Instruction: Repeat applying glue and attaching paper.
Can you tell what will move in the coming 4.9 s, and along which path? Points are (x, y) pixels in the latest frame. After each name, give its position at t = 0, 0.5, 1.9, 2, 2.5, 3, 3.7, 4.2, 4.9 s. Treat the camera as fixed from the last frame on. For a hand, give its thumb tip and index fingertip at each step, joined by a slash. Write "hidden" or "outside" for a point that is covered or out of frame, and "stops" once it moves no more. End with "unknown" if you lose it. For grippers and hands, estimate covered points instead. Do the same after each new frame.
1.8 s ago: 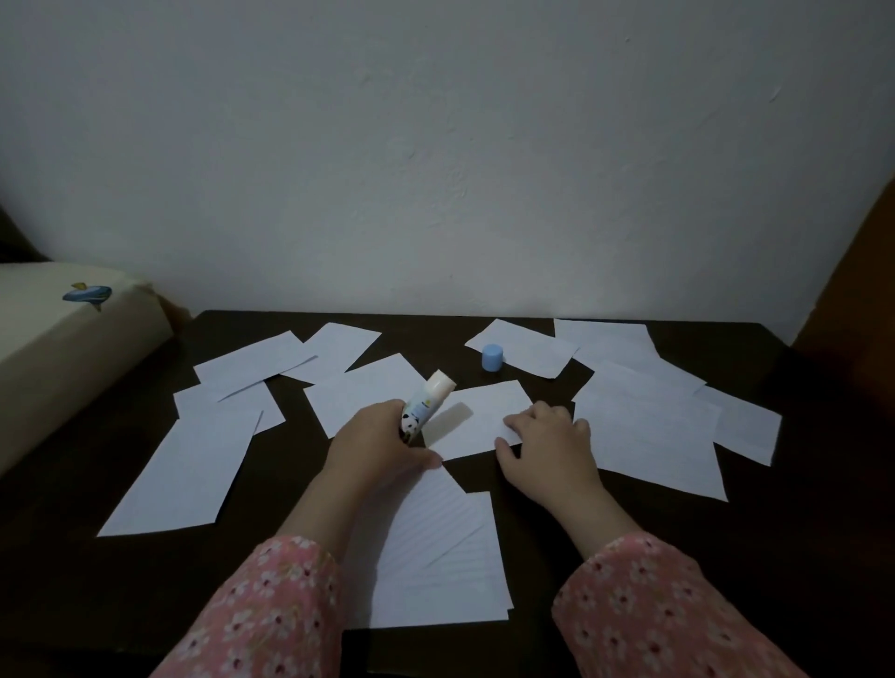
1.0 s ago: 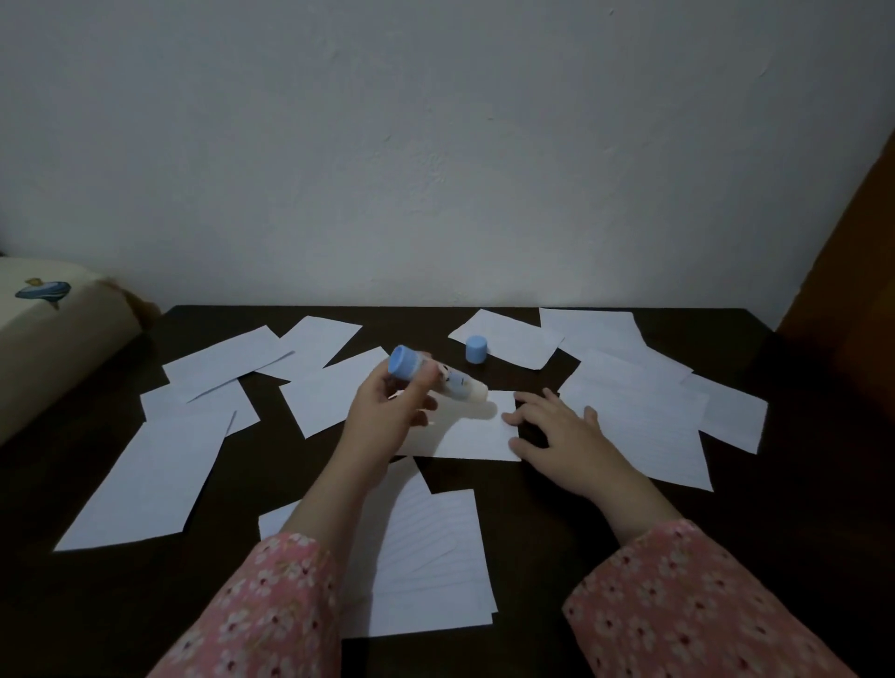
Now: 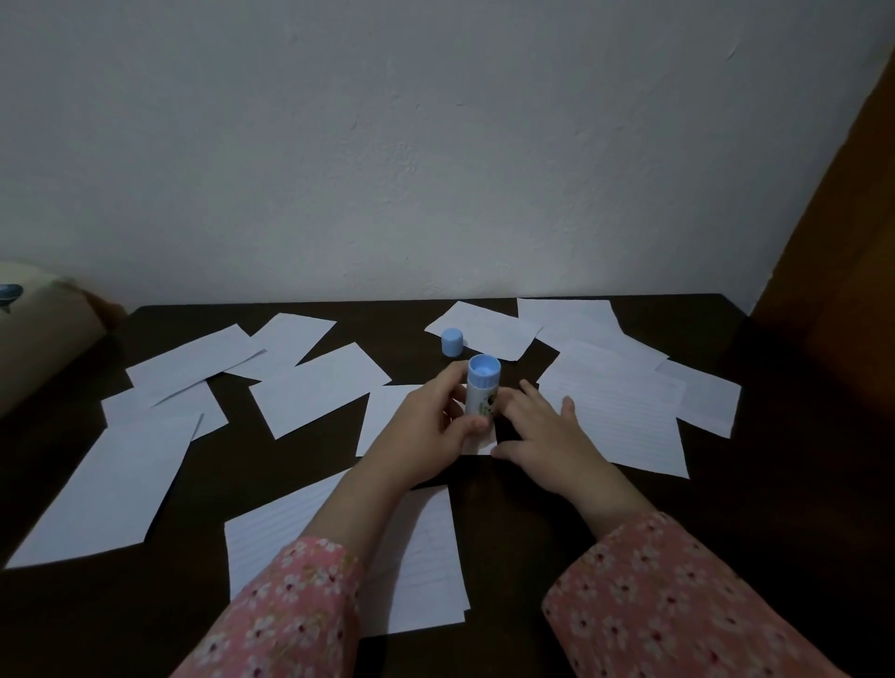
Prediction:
glue stick: (481, 397) (437, 391) (334, 342) (378, 344) (460, 359) (446, 356) (374, 356) (322, 372) (357, 397)
small white paper piece: (417, 419) (442, 422) (429, 418) (431, 420) (421, 432) (429, 432) (419, 431) (424, 425) (447, 415)
left hand: (485, 414)/(484, 360) (439, 414)/(442, 363) (362, 351)/(303, 325) (398, 356)/(355, 317) (470, 375)/(453, 335) (449, 377)/(438, 319) (381, 375)/(361, 321) (338, 364)/(317, 366) (375, 393)/(349, 375)
right hand: (490, 439)/(481, 397) (491, 441)/(480, 405) (476, 428)/(479, 406) (471, 434)/(475, 410) (467, 444)/(468, 418) (467, 444)/(470, 417) (467, 444)/(470, 417) (462, 442)/(474, 414) (455, 441)/(476, 421)

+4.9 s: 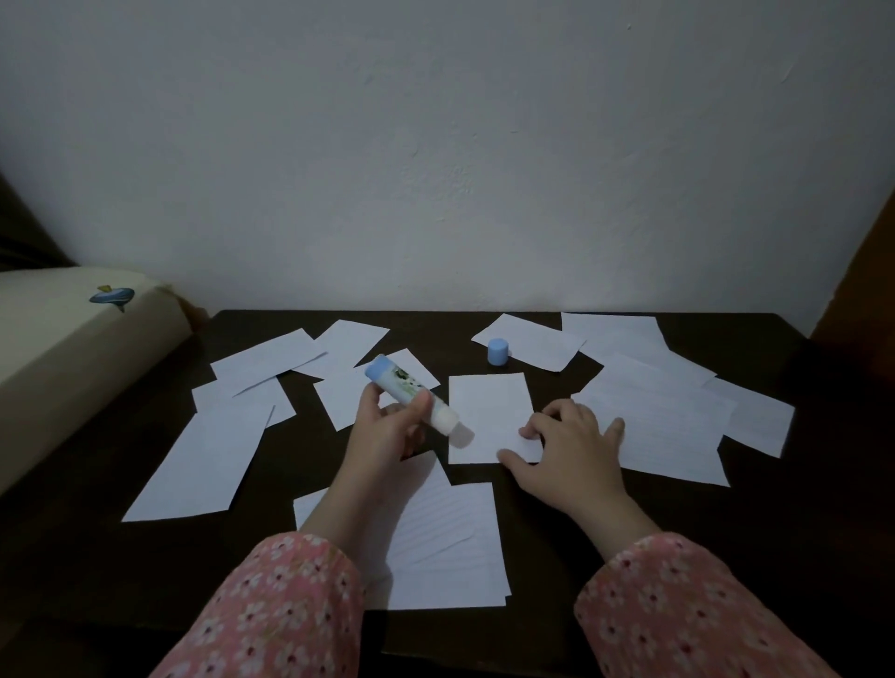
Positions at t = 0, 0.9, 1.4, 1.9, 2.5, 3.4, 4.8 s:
glue stick: (413, 396) (518, 409) (459, 410) (398, 362) (513, 343) (477, 346) (403, 384)
small white paper piece: (492, 418) (501, 410) (501, 413) (499, 411) (523, 404) (526, 401) (477, 414)
left hand: (429, 393)/(405, 376) (521, 429)/(516, 366) (464, 430)/(463, 375) (416, 364)/(375, 345) (524, 360)/(509, 327) (485, 365)/(474, 332) (423, 397)/(397, 375)
right hand: (499, 443)/(519, 426) (533, 448)/(524, 417) (534, 449)/(521, 414) (508, 445)/(515, 423) (511, 424)/(518, 392) (511, 423)/(521, 388) (509, 421)/(533, 393)

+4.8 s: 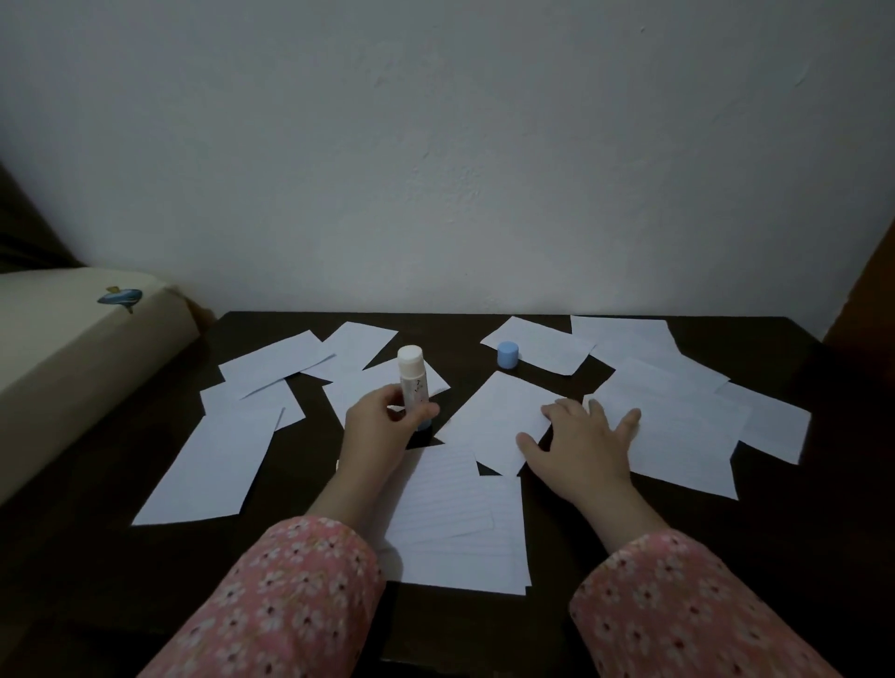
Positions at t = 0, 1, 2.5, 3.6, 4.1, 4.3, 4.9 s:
small white paper piece: (499, 421) (541, 448) (541, 448) (541, 448) hidden hidden hidden
lined paper sheet: (670, 429) (679, 436) (538, 383) (516, 431) (510, 433) (509, 431) (509, 440)
left hand: (435, 401)/(407, 378) (491, 444)/(480, 430) (492, 401)/(492, 401) (464, 434)/(471, 425) (484, 432)/(485, 424) (466, 477)/(460, 457) (500, 440)/(510, 396)
right hand: (521, 426)/(544, 397) (585, 409)/(585, 386) (572, 368)/(574, 370) (570, 413)/(584, 403) (517, 430)/(515, 397) (516, 427)/(519, 395) (503, 437)/(501, 399)

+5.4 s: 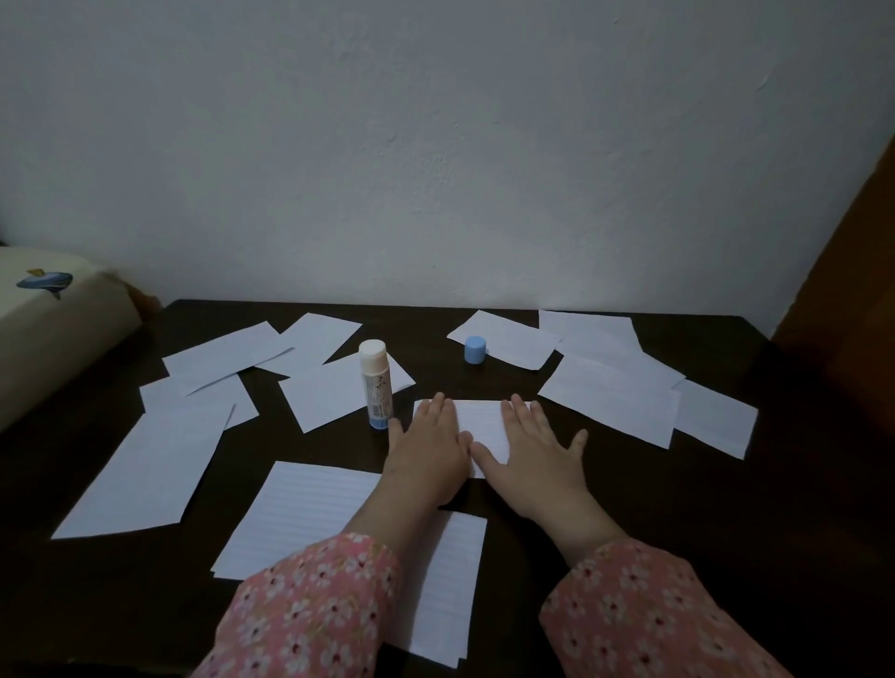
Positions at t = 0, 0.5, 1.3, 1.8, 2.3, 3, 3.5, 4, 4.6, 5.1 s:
glue stick: (376, 384) (376, 384) (376, 384) (376, 384) (329, 413) (302, 414) (302, 395) (309, 391) (350, 398) (385, 363)
lined paper sheet: (478, 438) (481, 438) (485, 439) (476, 439) (457, 431) (402, 484) (424, 517) stops
small white paper piece: (340, 390) (340, 390) (340, 390) (340, 390) (340, 390) (340, 390) (340, 390) (347, 384) (400, 407) (413, 404)
left hand: (465, 426)/(451, 391) (482, 444)/(484, 410) (439, 447)/(451, 412) (393, 384)/(344, 351) (360, 476)/(329, 434) (357, 459)/(309, 443) (343, 409)/(313, 409) (318, 408)/(292, 393) (360, 414)/(340, 394) (402, 386)/(379, 348)
right hand: (472, 434)/(503, 394) (483, 445)/(483, 403) (525, 452)/(513, 409) (498, 422)/(536, 398) (486, 404)/(507, 388) (439, 453)/(464, 415) (417, 427)/(436, 408) (384, 400)/(390, 375) (436, 443)/(440, 409) (455, 420)/(453, 400)

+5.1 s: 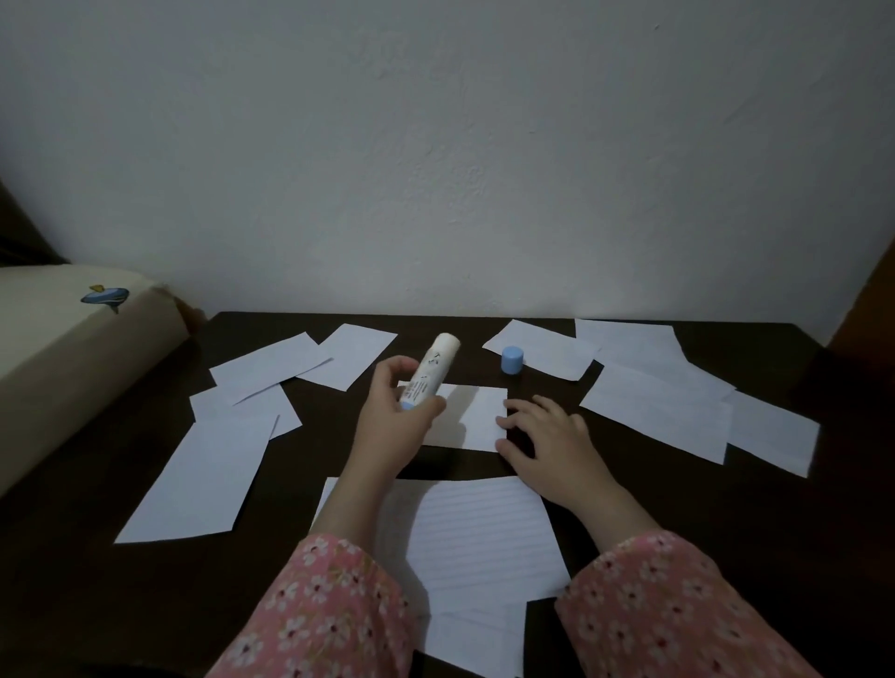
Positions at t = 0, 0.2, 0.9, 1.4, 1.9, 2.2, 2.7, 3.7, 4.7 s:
glue stick: (428, 375) (433, 368) (470, 392) (490, 403) (466, 395) (432, 389) (395, 380) (471, 354) (446, 351)
left hand: (444, 398)/(421, 360) (447, 376)/(433, 353) (485, 410)/(474, 371) (497, 425)/(498, 385) (470, 421)/(471, 371) (440, 409)/(438, 366) (401, 401)/(388, 356) (488, 370)/(471, 339) (452, 371)/(438, 332)

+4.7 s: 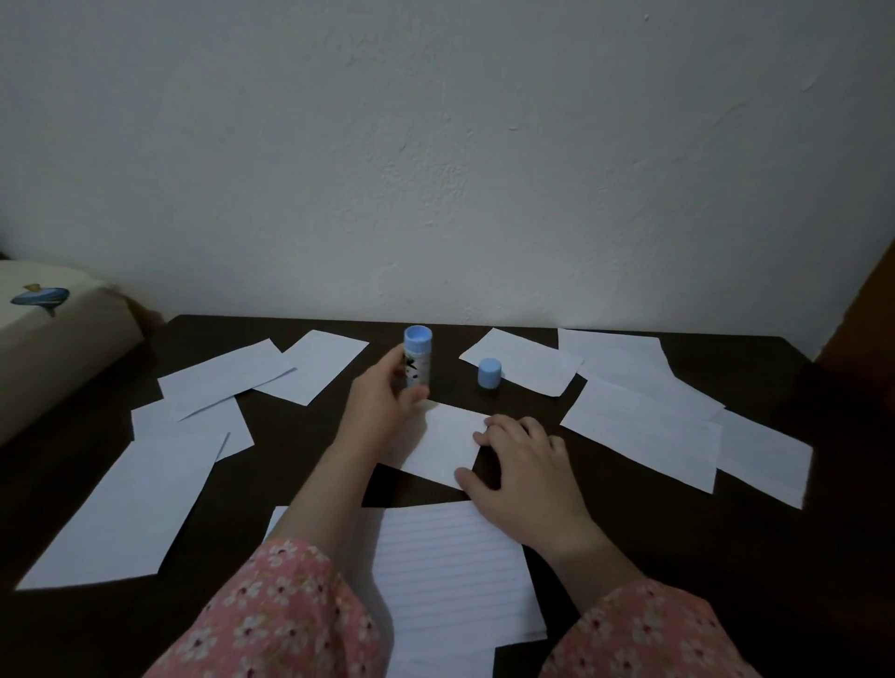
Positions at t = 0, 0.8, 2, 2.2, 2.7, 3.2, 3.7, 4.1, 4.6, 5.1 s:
glue stick: (417, 363) (333, 364) (436, 427) (452, 427) (449, 420) (462, 430) (410, 424) (344, 385) (466, 344) (482, 365)
small white paper piece: (432, 442) (430, 425) (450, 435) (445, 435) (453, 431) (448, 431) (449, 432) (447, 432) (443, 442) (451, 449)
left hand: (423, 386)/(409, 342) (353, 361)/(328, 357) (465, 436)/(439, 397) (478, 444)/(461, 410) (467, 440)/(459, 395) (459, 455)/(472, 395) (412, 449)/(417, 386) (367, 400)/(335, 365) (483, 362)/(468, 329) (490, 387)/(483, 347)
right hand: (455, 462)/(468, 427) (463, 445)/(479, 430) (497, 464)/(485, 431) (495, 463)/(483, 436) (490, 463)/(483, 437) (492, 464)/(485, 441) (491, 463)/(484, 437) (488, 464)/(483, 442) (476, 451)/(477, 422) (466, 458)/(481, 409)

